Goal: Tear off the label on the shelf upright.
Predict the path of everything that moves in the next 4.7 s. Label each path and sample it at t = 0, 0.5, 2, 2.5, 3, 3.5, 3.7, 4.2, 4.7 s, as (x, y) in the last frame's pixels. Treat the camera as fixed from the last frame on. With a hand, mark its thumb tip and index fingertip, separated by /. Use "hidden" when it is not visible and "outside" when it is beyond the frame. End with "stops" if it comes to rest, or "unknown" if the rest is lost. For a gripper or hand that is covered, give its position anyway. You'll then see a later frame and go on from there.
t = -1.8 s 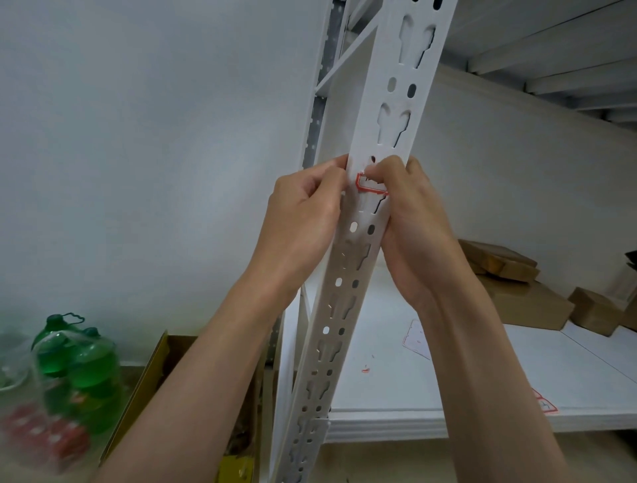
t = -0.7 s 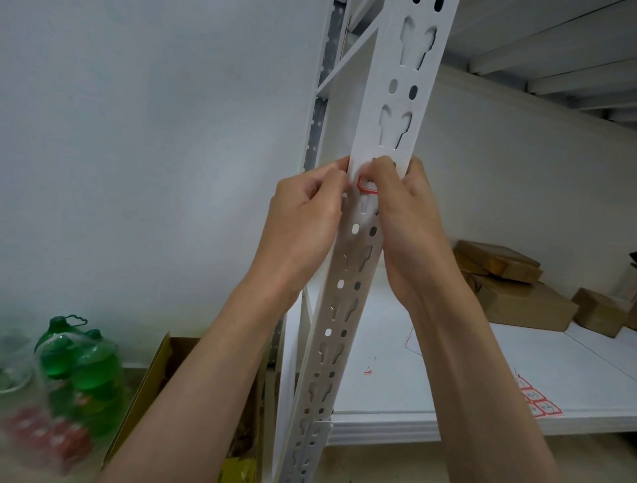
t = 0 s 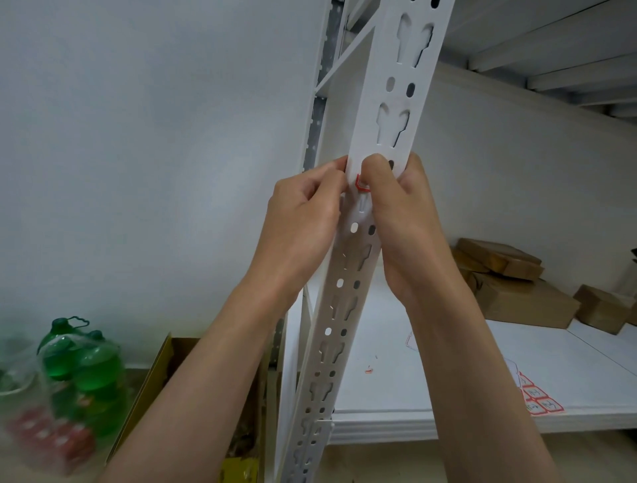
small red and white label scrap: hidden hidden hidden hidden (365, 169) (420, 184) hidden hidden hidden
left hand: (345, 161)/(386, 157) (342, 165)/(384, 164) (339, 163)/(370, 156) (338, 172)/(384, 168) (340, 171)/(378, 165) (351, 170)/(385, 167) (355, 172)/(373, 149) (353, 180)/(370, 155) (363, 172)/(372, 164)
right hand: (367, 160)/(366, 156) (361, 167)/(363, 163) (354, 166)/(364, 165) (366, 164)/(374, 159) (378, 163)/(378, 158) (423, 187)/(415, 180) (418, 216)/(401, 206) (381, 280)/(379, 306) (392, 178)/(394, 150)

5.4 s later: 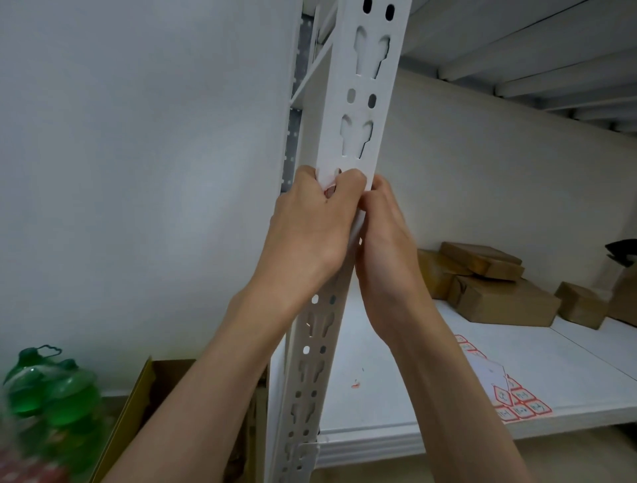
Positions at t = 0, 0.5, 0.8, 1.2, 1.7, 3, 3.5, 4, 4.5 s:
left hand: (350, 164)/(346, 190) (344, 164)/(344, 197) (343, 164)/(352, 192) (338, 165)/(345, 201) (342, 165)/(348, 199) (371, 196)/(335, 130) (379, 184)/(337, 132) stops
right hand: (357, 184)/(330, 179) (352, 186)/(329, 182) (352, 181)/(331, 177) (351, 185)/(330, 179) (350, 181)/(331, 172) (373, 198)/(341, 174) (371, 192)/(339, 169) stops

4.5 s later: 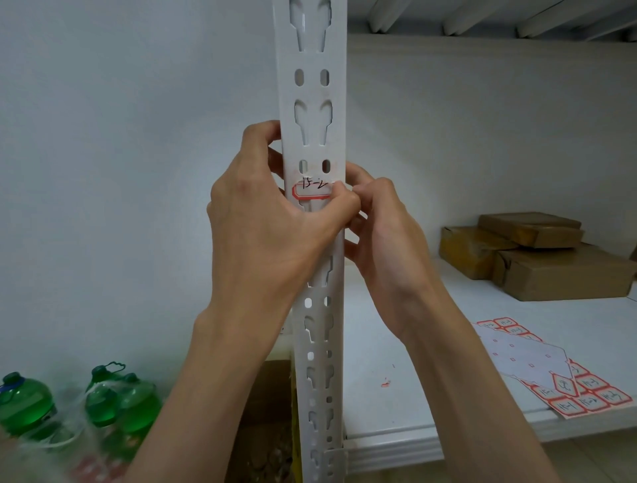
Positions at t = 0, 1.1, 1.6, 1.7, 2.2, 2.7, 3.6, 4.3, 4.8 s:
left hand: (351, 172)/(294, 119) (348, 170)/(303, 127) (346, 176)/(304, 133) (345, 175)/(303, 135) (333, 174)/(301, 129) (355, 186)/(305, 131) (344, 176)/(299, 134) (357, 184)/(301, 130) (349, 179)/(297, 129)

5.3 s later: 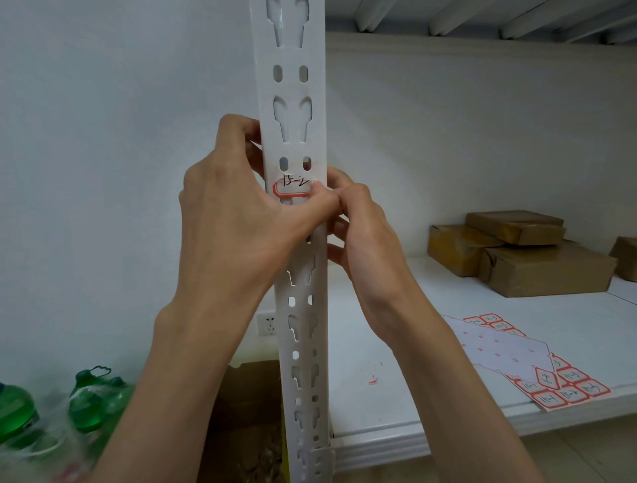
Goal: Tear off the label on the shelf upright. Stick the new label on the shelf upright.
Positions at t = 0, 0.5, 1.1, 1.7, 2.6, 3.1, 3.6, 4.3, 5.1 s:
left hand: (328, 177)/(279, 127) (326, 177)/(280, 130) (330, 175)/(281, 132) (300, 172)/(293, 146) (310, 164)/(304, 172) (290, 168)/(269, 167) (306, 175)/(297, 180) (309, 176)/(307, 180) (332, 241)/(330, 233)
right hand: (331, 185)/(291, 168) (333, 180)/(292, 164) (333, 180)/(293, 166) (343, 178)/(305, 164) (349, 186)/(308, 171) (348, 182)/(311, 172) (351, 179)/(309, 170) (345, 191)/(303, 184) (339, 223)/(320, 219)

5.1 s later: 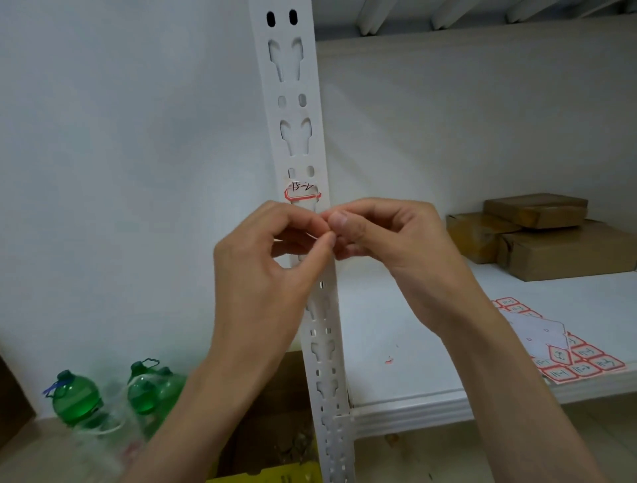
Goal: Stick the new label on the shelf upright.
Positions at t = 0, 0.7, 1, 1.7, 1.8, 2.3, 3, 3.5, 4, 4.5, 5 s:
left hand: (332, 233)/(330, 228) (372, 305)/(383, 290) (371, 336)/(381, 334) (396, 311)/(401, 308) (414, 280)/(418, 280) (302, 189)/(283, 179) (311, 178)/(301, 188) (313, 180)/(309, 179) (318, 184)/(304, 181) (318, 187)/(263, 126) (324, 184)/(290, 156)
right hand: (338, 219)/(324, 217) (408, 298)/(407, 301) (394, 336)/(402, 338) (417, 325)/(413, 331) (413, 290)/(413, 296) (336, 185)/(332, 167) (336, 191)/(319, 175) (335, 196)/(317, 183) stops

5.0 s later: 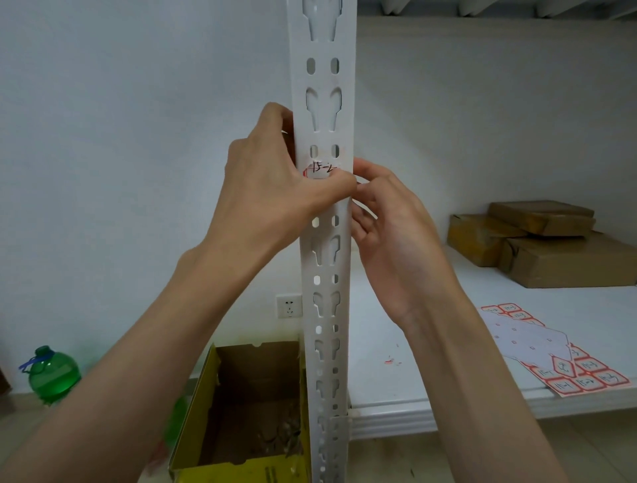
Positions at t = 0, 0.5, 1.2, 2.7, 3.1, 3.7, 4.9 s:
left hand: (351, 167)/(312, 132) (347, 166)/(313, 130) (348, 165)/(316, 134) (328, 172)/(319, 141) (323, 172)/(315, 147) (326, 171)/(319, 150) (334, 177)/(319, 162)
right hand: (355, 186)/(336, 163) (356, 188)/(339, 163) (359, 184)/(342, 164) (339, 173)/(335, 150) (368, 161)/(364, 164) (334, 168)/(341, 165) (366, 175)/(359, 168)

